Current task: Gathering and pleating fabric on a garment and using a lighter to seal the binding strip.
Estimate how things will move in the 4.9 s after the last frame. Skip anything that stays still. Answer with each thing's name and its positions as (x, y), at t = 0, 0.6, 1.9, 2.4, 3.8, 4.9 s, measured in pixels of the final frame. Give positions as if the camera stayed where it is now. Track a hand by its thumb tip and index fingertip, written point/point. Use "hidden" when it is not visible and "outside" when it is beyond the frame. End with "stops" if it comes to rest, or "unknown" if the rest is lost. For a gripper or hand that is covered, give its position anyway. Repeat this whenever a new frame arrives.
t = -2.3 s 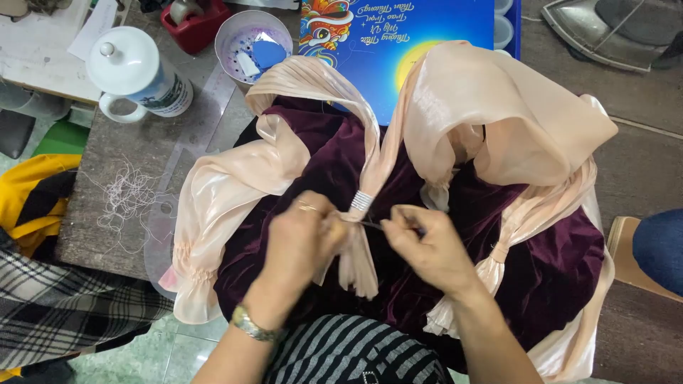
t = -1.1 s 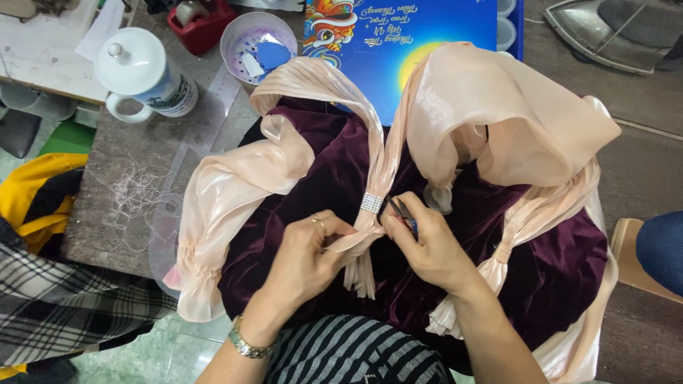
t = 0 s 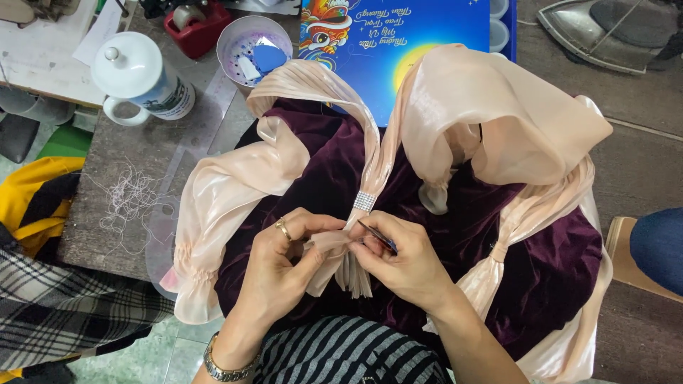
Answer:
red and blue thread snips: (382, 239) (394, 244) (390, 261) (406, 240) (430, 192) (413, 257)
left hand: (337, 242)/(344, 228) (349, 245)/(342, 241) (342, 245)/(323, 266) (334, 244)/(325, 269) (388, 218)/(377, 220) (395, 191)/(380, 198)
right hand: (349, 246)/(349, 239) (359, 238)/(360, 243) (356, 249)/(348, 247) (372, 233)/(370, 233) (408, 204)/(403, 201) (397, 256)/(387, 233)

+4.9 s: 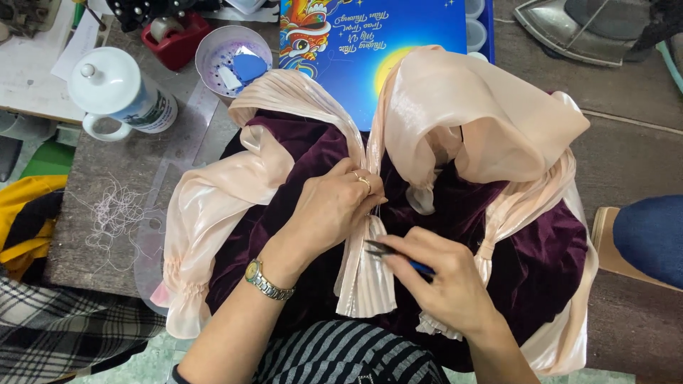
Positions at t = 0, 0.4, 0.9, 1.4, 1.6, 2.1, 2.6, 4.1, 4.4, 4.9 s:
red and blue thread snips: (401, 259) (468, 206) (401, 224) (402, 213) (387, 217) (370, 226) (369, 237) (286, 285) (91, 301) outside
purple velvet garment with peach sleeves and pleated ties: (378, 215) (379, 214) (378, 213) (376, 199) stops
tangle of pale thread scraps: (114, 211) (114, 211) (114, 211) (114, 211) (114, 211) (82, 220) hidden (77, 263) (77, 273) outside
left hand: (381, 194)/(366, 202) (381, 191)/(368, 196) (379, 191)/(371, 192) (153, 171)/(151, 177) (81, 223)/(82, 224) (115, 195)/(102, 172) (122, 284)/(123, 245) (90, 253)/(82, 247) (104, 260)/(95, 244) outside
right hand: (385, 259)/(375, 237) (460, 201)/(463, 187) (382, 221)/(381, 218) (407, 218)/(399, 214) (391, 223)/(383, 219) (365, 229)/(360, 226) (370, 241)/(366, 244) (262, 289)/(262, 303) (64, 328)/(53, 272) outside

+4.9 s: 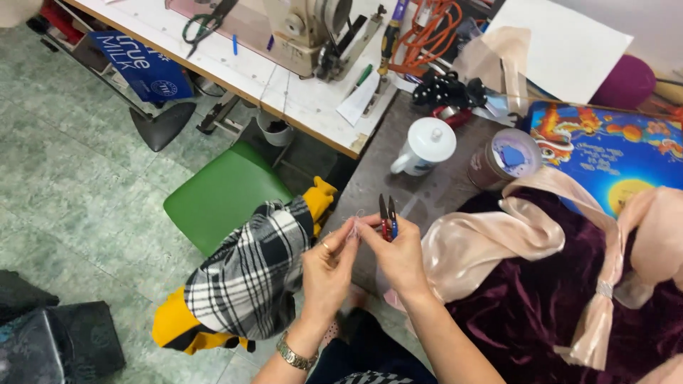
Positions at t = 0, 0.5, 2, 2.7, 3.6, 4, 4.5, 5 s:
red and blue thread snips: (388, 220) (374, 166) (356, 142) (383, 200) (393, 208) (394, 214) (394, 214) hidden
tangle of pale thread scraps: (355, 226) (337, 169) (261, 115) hidden hidden hidden hidden hidden
left hand: (358, 240)/(354, 218) (341, 176)/(330, 160) (259, 123)/(263, 111) (306, 136)/(287, 148) (269, 226)/(265, 237) (159, 287)/(161, 294) outside outside
right hand: (354, 224)/(358, 220) (342, 174)/(343, 175) (335, 136)/(325, 146) (378, 202)/(383, 191) (384, 215)/(399, 194) (237, 194)/(233, 192) (177, 238)/(186, 236) (200, 192)/(199, 202)

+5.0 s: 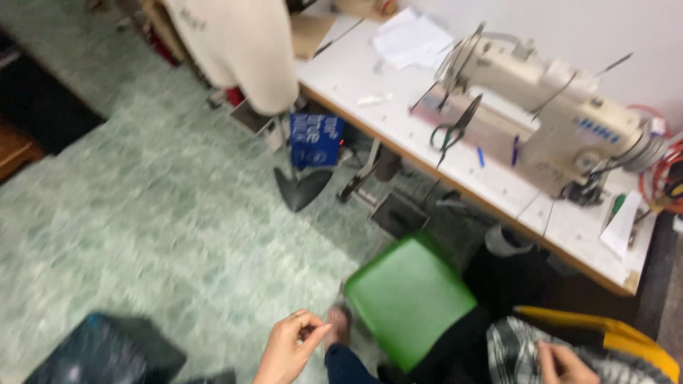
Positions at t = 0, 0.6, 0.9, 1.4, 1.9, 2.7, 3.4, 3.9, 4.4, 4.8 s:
small grey drawer: hidden hidden hidden hidden (315, 93) (309, 111) (310, 109) (307, 120) stops
left hand: (327, 325)/(322, 336) (320, 172)/(319, 178) (322, 107)/(323, 120) (309, 56)/(317, 87) (304, 68)/(311, 98) (305, 119)/(302, 114) (314, 108)/(304, 110) (304, 126)/(302, 113) (307, 128)/(299, 122) (309, 123)/(301, 116)
right hand: (542, 344)/(538, 354) (403, 169)/(404, 168) (385, 132)/(390, 134) (389, 104)/(392, 112) stops

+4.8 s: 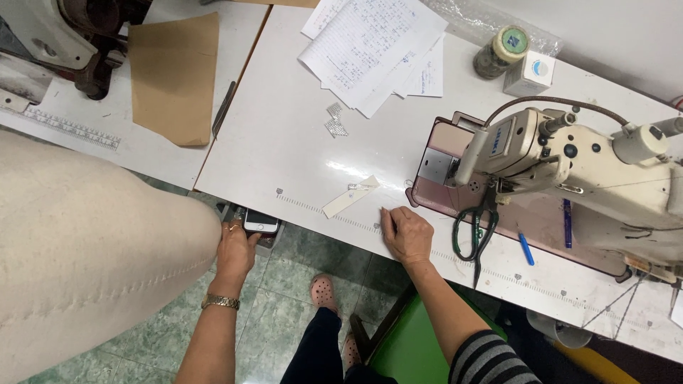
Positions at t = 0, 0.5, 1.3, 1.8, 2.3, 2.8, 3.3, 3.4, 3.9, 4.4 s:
red lighter: hidden (261, 239) (266, 278) (288, 268) outside outside outside outside outside outside
left hand: (258, 235)/(240, 224) (266, 242)/(254, 238) (257, 258)/(265, 260) (289, 246)/(294, 236) outside outside outside outside outside outside
right hand: (384, 210)/(392, 225) (385, 209)/(393, 225) (383, 211)/(393, 226) (385, 217)/(392, 228) outside outside outside outside outside outside

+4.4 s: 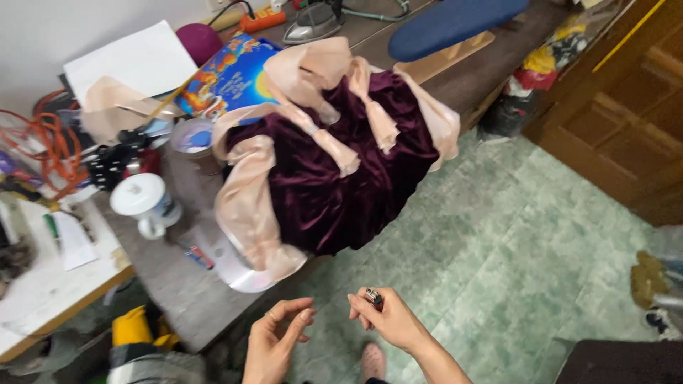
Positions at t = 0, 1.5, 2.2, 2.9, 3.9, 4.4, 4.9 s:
purple velvet garment with peach sleeves and pleated ties: (331, 155) (341, 134) (345, 123) (342, 127) (344, 110) (349, 96) (350, 98)
red lighter: (374, 299) (377, 101) (373, 82) (372, 84) (396, 65) (380, 56) (391, 29)
left hand: (309, 313)/(312, 303) (349, 115)/(343, 126) (358, 89)/(350, 99) (352, 94)/(347, 103) (339, 98)/(334, 106) (402, 71)/(364, 42) (358, 73)/(363, 75)
right hand: (349, 295)/(356, 322) (366, 112)/(369, 112) (366, 96)/(362, 96) (365, 98)/(362, 98) (392, 77)/(372, 71) (372, 67)/(370, 68) (375, 41)/(373, 43)

